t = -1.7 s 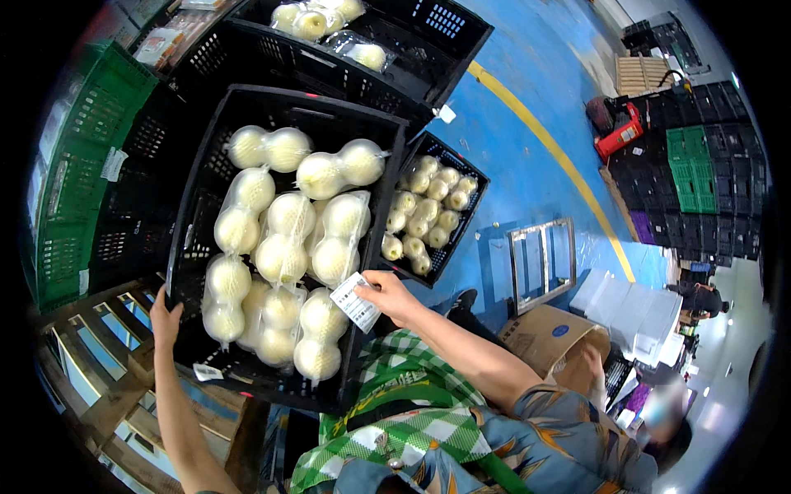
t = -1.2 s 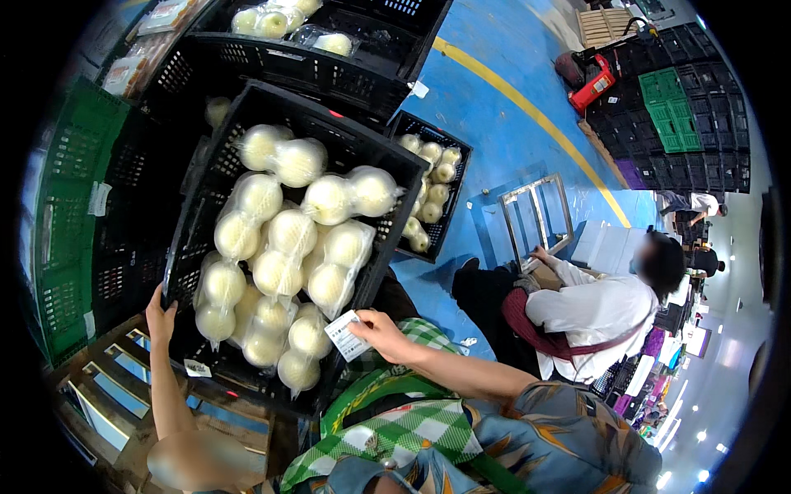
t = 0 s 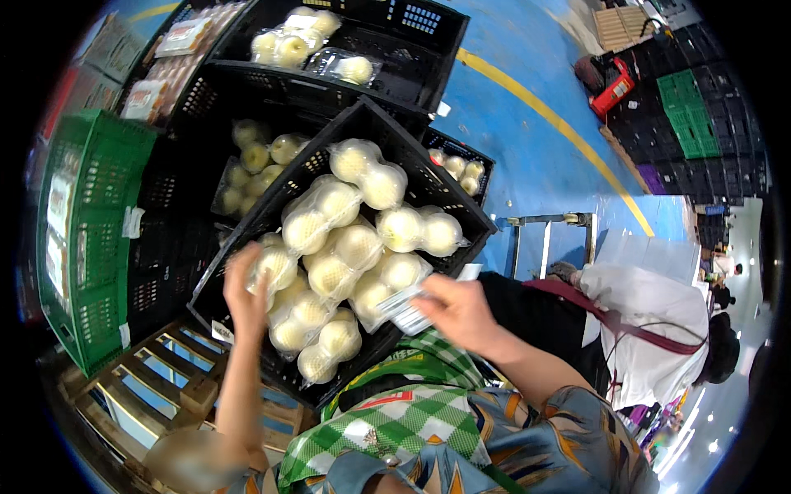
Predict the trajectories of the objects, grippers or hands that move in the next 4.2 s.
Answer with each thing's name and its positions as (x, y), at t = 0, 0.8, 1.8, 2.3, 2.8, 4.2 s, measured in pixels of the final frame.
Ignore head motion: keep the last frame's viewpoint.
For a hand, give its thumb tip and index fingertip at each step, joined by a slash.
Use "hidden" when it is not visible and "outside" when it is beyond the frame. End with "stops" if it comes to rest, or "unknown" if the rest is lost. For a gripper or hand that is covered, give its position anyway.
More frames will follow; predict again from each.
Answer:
strip of white printed labels: (412, 306) (383, 306) (387, 251) (391, 257) (386, 257) (334, 332)
left hand: (266, 272)/(257, 251) (369, 303)/(371, 291) (287, 252)/(285, 241) (294, 216)/(302, 207) (305, 193)/(317, 194) (300, 322)/(297, 313)
right hand: (417, 304)/(427, 300) (391, 312)/(394, 307) (323, 196)/(332, 203) (324, 191)/(331, 194) (316, 190)/(319, 197) (319, 310)/(335, 309)

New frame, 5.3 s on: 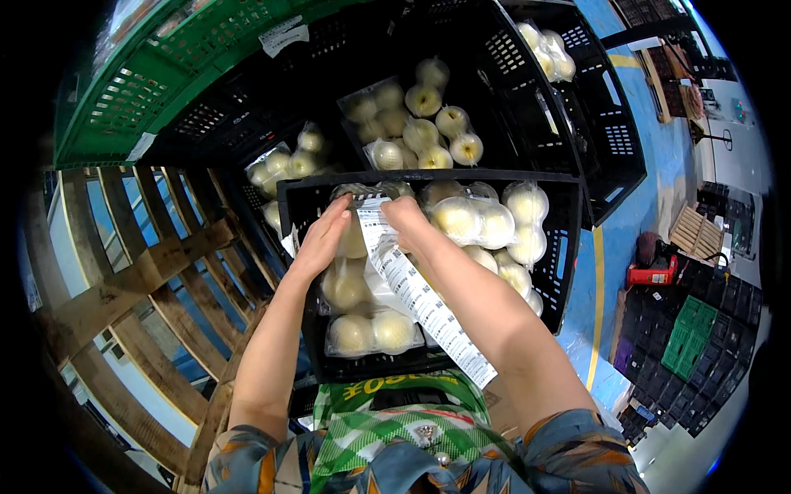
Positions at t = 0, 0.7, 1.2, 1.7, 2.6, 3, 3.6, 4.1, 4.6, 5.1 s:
strip of white printed labels: (418, 294) (413, 289) (416, 291) (469, 339) (524, 384) (562, 392) (530, 376) (515, 380) (506, 373) (509, 375)
left hand: (347, 214)/(348, 199) (364, 195)/(367, 199) (375, 188)/(378, 196) (410, 268)/(433, 261) (516, 389)/(529, 351) (502, 426)/(514, 389) (517, 392)/(525, 358) (527, 378)/(520, 375) (512, 373)/(507, 370) (508, 378)/(501, 375)
right hand: (381, 208)/(380, 213) (382, 203)/(380, 208) (377, 198)/(377, 201) (489, 346)/(478, 331) (531, 387)/(530, 382) (575, 390)/(573, 385) (531, 391)/(533, 391) (502, 406)/(506, 385) (502, 389)/(507, 378) (523, 377)/(523, 372)

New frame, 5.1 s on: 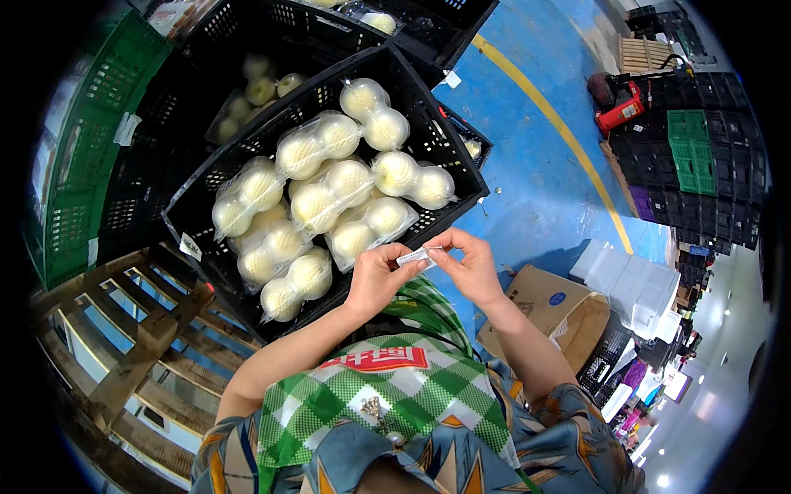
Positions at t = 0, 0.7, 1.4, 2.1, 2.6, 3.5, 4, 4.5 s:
strip of white printed labels: (417, 258) (417, 262) (351, 270) (283, 250) (266, 243) (292, 279) (292, 282) (288, 284)
left hand: (420, 264)/(414, 263) (400, 253)/(401, 248) (259, 225)/(242, 192) (238, 210)/(234, 198) (254, 240)/(257, 224) stops
right hand: (431, 253)/(429, 247) (423, 264)/(423, 254) (357, 261)/(355, 261) (258, 204)/(254, 204) (239, 194)/(235, 194) (275, 239)/(274, 244) (274, 238)/(274, 243) (265, 243)/(267, 248)

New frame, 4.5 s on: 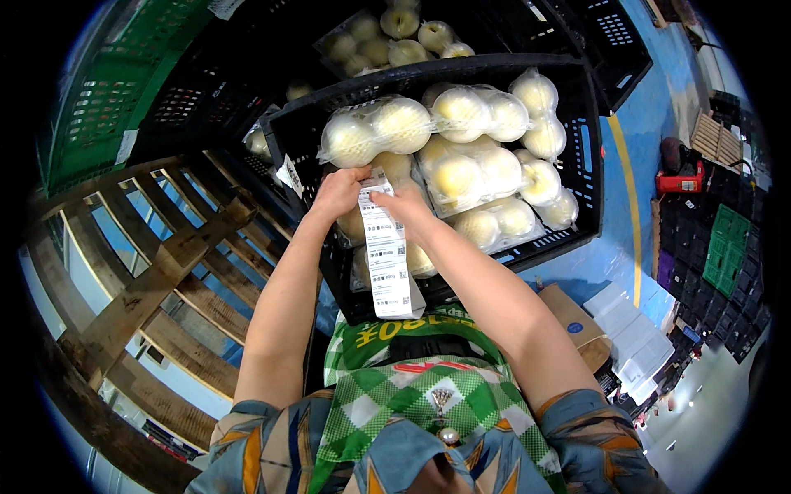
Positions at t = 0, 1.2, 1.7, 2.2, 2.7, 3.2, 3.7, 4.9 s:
strip of white printed labels: (387, 251) (518, 326) (502, 321) (507, 328) (499, 326) (484, 325) (484, 313) (455, 282)
left hand: (352, 184)/(365, 169) (506, 324)/(508, 312) (499, 317)/(503, 306) (496, 334)/(497, 318) (487, 324)/(485, 319) (468, 309)/(467, 306) (428, 280)/(423, 252) (362, 232)/(349, 229)
right hand: (373, 196)/(372, 201) (563, 309)/(531, 315) (508, 349)/(512, 318) (517, 328)/(517, 321) (502, 319)/(514, 330) (488, 318)/(491, 318) (492, 307)/(492, 308) (459, 276)/(454, 276)

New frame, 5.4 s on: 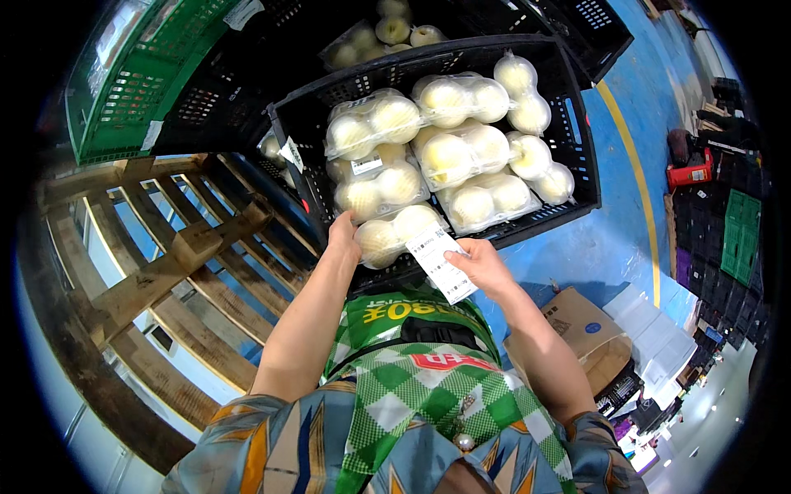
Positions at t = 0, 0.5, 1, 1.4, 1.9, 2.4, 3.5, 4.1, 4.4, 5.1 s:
strip of white printed labels: (441, 264) (447, 265) (416, 262) (414, 278) (421, 297) (420, 239) (405, 255) (404, 253) (407, 246) (481, 274)
left hand: (354, 210)/(361, 214) (356, 212)/(360, 211) (363, 220)/(354, 214) (373, 219)/(374, 219) (382, 218)/(380, 204) (374, 210)/(377, 198) (378, 209)/(384, 211) (388, 199)/(394, 204) (389, 198)/(394, 203) (437, 245)/(440, 235)
right hand: (445, 255)/(444, 261) (451, 257)/(447, 259) (417, 253)/(418, 247) (415, 267)/(419, 262) (426, 293)/(429, 290) (416, 220)/(417, 227) (403, 212)/(403, 212) (396, 206)/(397, 207) (398, 214)/(396, 218) (492, 285)/(488, 280)

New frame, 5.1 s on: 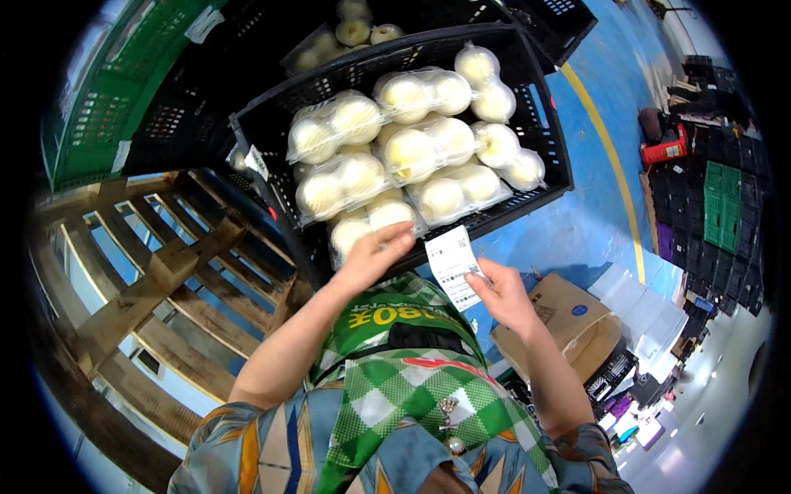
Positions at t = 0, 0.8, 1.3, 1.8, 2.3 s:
strip of white printed labels: (455, 267) (465, 269) (452, 261) (457, 254) (489, 198)
left hand: (407, 242)/(410, 231) (445, 259)/(451, 249) (432, 243)/(436, 241) (437, 232)/(433, 226) (412, 140)/(411, 133)
right hand: (467, 276)/(463, 272) (466, 260)/(472, 264) (466, 256)/(472, 272) (467, 257)/(468, 252) (504, 201)/(501, 205)

